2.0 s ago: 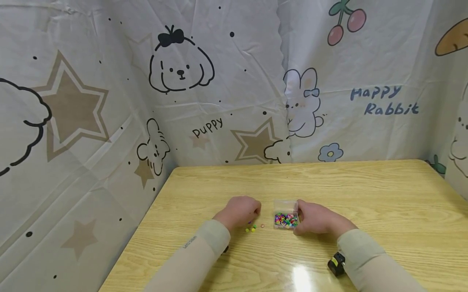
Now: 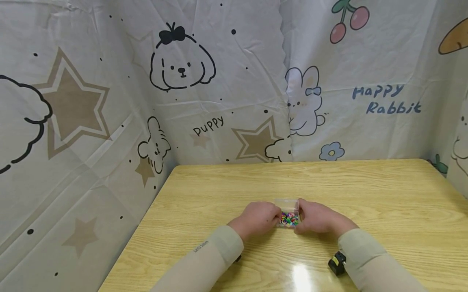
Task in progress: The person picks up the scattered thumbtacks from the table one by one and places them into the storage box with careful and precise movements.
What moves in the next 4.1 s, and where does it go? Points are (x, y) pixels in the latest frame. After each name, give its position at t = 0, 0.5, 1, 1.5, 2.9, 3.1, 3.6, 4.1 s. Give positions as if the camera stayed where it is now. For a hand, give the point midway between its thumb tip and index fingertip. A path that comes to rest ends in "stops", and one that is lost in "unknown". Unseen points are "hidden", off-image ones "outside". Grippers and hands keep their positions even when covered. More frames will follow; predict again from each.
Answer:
left hand: (271, 217) (267, 209) (249, 205) (241, 209) (248, 209) (254, 210) (268, 214) (271, 216)

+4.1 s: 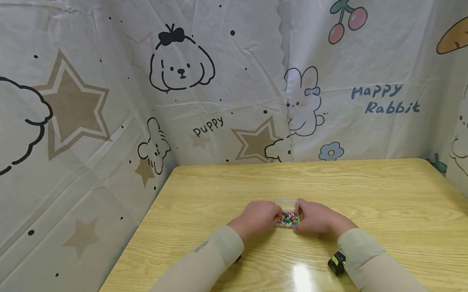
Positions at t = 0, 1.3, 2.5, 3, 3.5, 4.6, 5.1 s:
left hand: (271, 216) (258, 204) (244, 212) (247, 213) (250, 212) (268, 215) (269, 216)

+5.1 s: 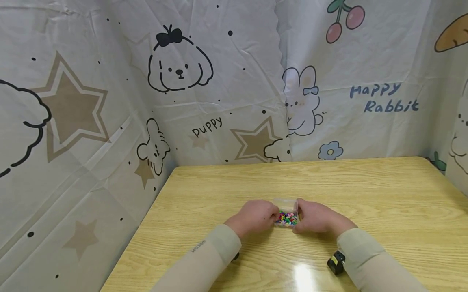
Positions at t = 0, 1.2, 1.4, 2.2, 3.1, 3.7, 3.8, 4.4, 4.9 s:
left hand: (268, 216) (257, 219) (257, 218) (263, 213) (273, 217) (273, 219) (272, 218) (255, 213) (249, 217)

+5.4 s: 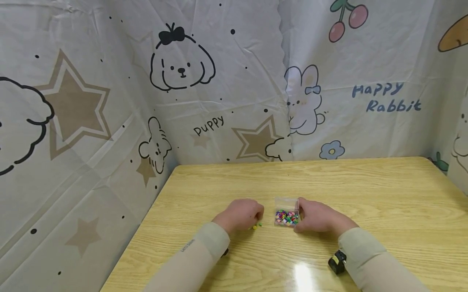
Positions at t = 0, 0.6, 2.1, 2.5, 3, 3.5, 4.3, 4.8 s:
left hand: (252, 216) (257, 213) (272, 215) (268, 213) (253, 213) (246, 215) (253, 214) (265, 214)

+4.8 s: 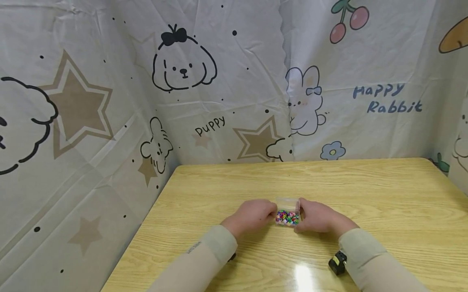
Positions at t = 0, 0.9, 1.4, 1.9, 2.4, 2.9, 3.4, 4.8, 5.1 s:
left hand: (266, 214) (274, 215) (273, 216) (270, 216) (262, 217) (252, 223) (253, 223) (271, 216) (273, 216)

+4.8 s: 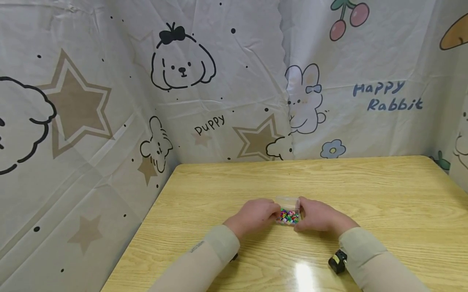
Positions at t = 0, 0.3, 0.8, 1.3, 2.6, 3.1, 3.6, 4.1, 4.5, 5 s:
left hand: (270, 215) (273, 214) (271, 214) (261, 209) (256, 216) (263, 213) (269, 212) (272, 213) (272, 216) (266, 213)

